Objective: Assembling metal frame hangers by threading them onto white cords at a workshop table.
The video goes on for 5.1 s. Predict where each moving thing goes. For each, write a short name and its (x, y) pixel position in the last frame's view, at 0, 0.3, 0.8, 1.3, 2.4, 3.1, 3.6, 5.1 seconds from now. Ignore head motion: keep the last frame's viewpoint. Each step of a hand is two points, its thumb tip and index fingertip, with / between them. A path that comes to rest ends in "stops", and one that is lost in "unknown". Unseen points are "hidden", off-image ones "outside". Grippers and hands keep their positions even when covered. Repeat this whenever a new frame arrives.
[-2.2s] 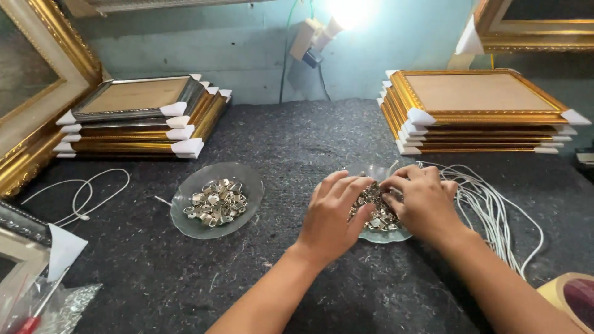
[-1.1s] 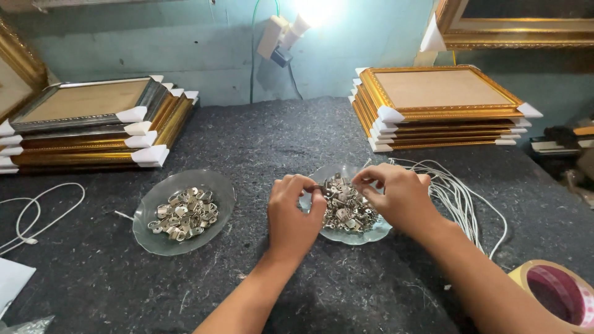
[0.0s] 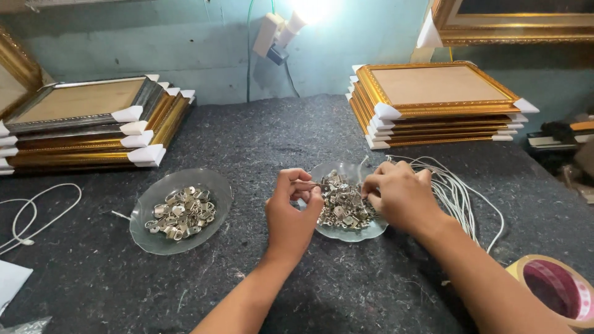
small metal hanger plate: (315, 185) (321, 186) (315, 177) (325, 162) (335, 160) (346, 162) (345, 164) (350, 160)
small metal D-ring: hidden hidden (356, 179) (352, 164) (344, 162) (351, 170) (352, 166) hidden
left hand: (316, 193)/(308, 183) (321, 193)/(315, 186) (318, 183)/(316, 174) (331, 170)/(324, 154) (342, 167)/(327, 149) (339, 161)/(343, 160) (336, 164)/(341, 169) (351, 171)/(353, 165)
right hand: (369, 194)/(368, 196) (361, 198)/(358, 193) (356, 186)/(357, 177) (352, 165)/(348, 157) (346, 167)/(347, 161) (343, 183)/(351, 147) (352, 171)/(352, 159) (356, 153)/(360, 170)

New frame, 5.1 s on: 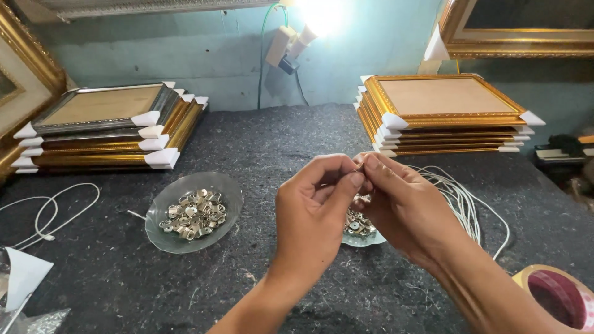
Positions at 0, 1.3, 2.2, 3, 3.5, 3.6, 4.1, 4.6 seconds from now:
small metal hanger plate: (359, 168) (349, 170) (364, 179) (359, 179) (356, 179) (354, 175) (361, 177) (346, 159)
left hand: (360, 178)/(362, 173) (343, 170)/(354, 160) (354, 179)/(365, 172) (355, 194)/(372, 192) (355, 185)/(341, 174) (355, 182)/(349, 173) (359, 179)/(355, 179) (347, 170)/(342, 178)
right hand: (365, 162)/(368, 178) (360, 176)/(352, 174) (373, 172)/(372, 183) (359, 175)/(363, 194) (358, 171)/(350, 179) (362, 167)/(357, 172) (366, 168)/(375, 168) (362, 165)/(366, 158)

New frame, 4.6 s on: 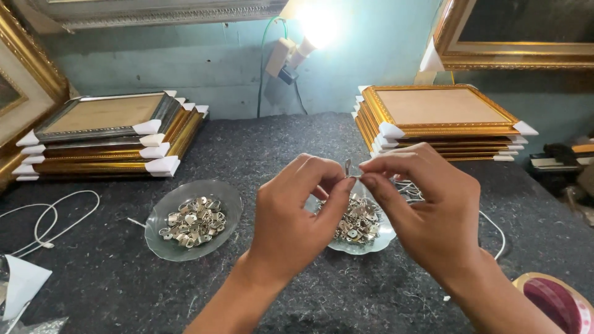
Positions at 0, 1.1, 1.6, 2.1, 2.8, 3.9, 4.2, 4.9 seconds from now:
small metal hanger plate: (348, 170) (359, 169) (366, 175) (363, 176) (357, 177) (370, 194) (367, 185) (367, 185)
small metal D-ring: (356, 176) (366, 178) (369, 187) (373, 198) (366, 181) (376, 197) (371, 194) (374, 186)
left hand: (349, 181)/(345, 189) (354, 180)/(351, 182) (360, 193)/(366, 191) (364, 196)/(366, 195) (348, 182)/(351, 178) (366, 186)/(370, 196) (363, 181)/(356, 178) (359, 191)/(364, 188)
right hand: (363, 176)/(367, 169) (377, 173)/(362, 164) (377, 173)/(356, 177) (375, 174)/(385, 199) (369, 176)/(371, 176) (382, 199)/(388, 193) (384, 198)/(387, 190) (371, 196)/(385, 191)

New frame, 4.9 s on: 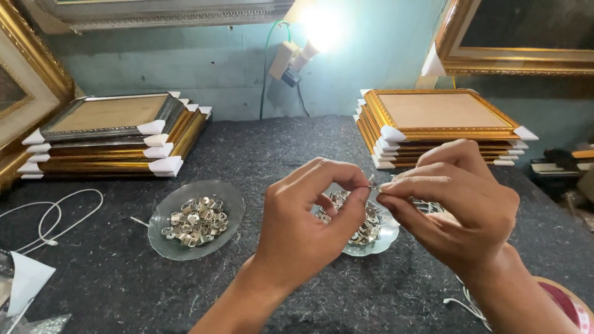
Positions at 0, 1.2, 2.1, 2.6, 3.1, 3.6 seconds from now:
small metal hanger plate: (370, 186) (376, 189) (359, 177) (358, 181) (359, 174) (367, 177)
small metal D-ring: (377, 187) (382, 188) (364, 179) (364, 178) (365, 176) hidden
left hand: (362, 193)/(367, 189) (365, 193)/(368, 193) (351, 178)/(355, 177) (350, 177)/(353, 182) (352, 176)/(357, 179) (367, 181)/(364, 195)
right hand: (374, 197)/(387, 193) (391, 193)/(397, 181) (370, 188)/(369, 182) (367, 195)/(364, 199) (374, 170)/(370, 182) (379, 170)/(368, 180)

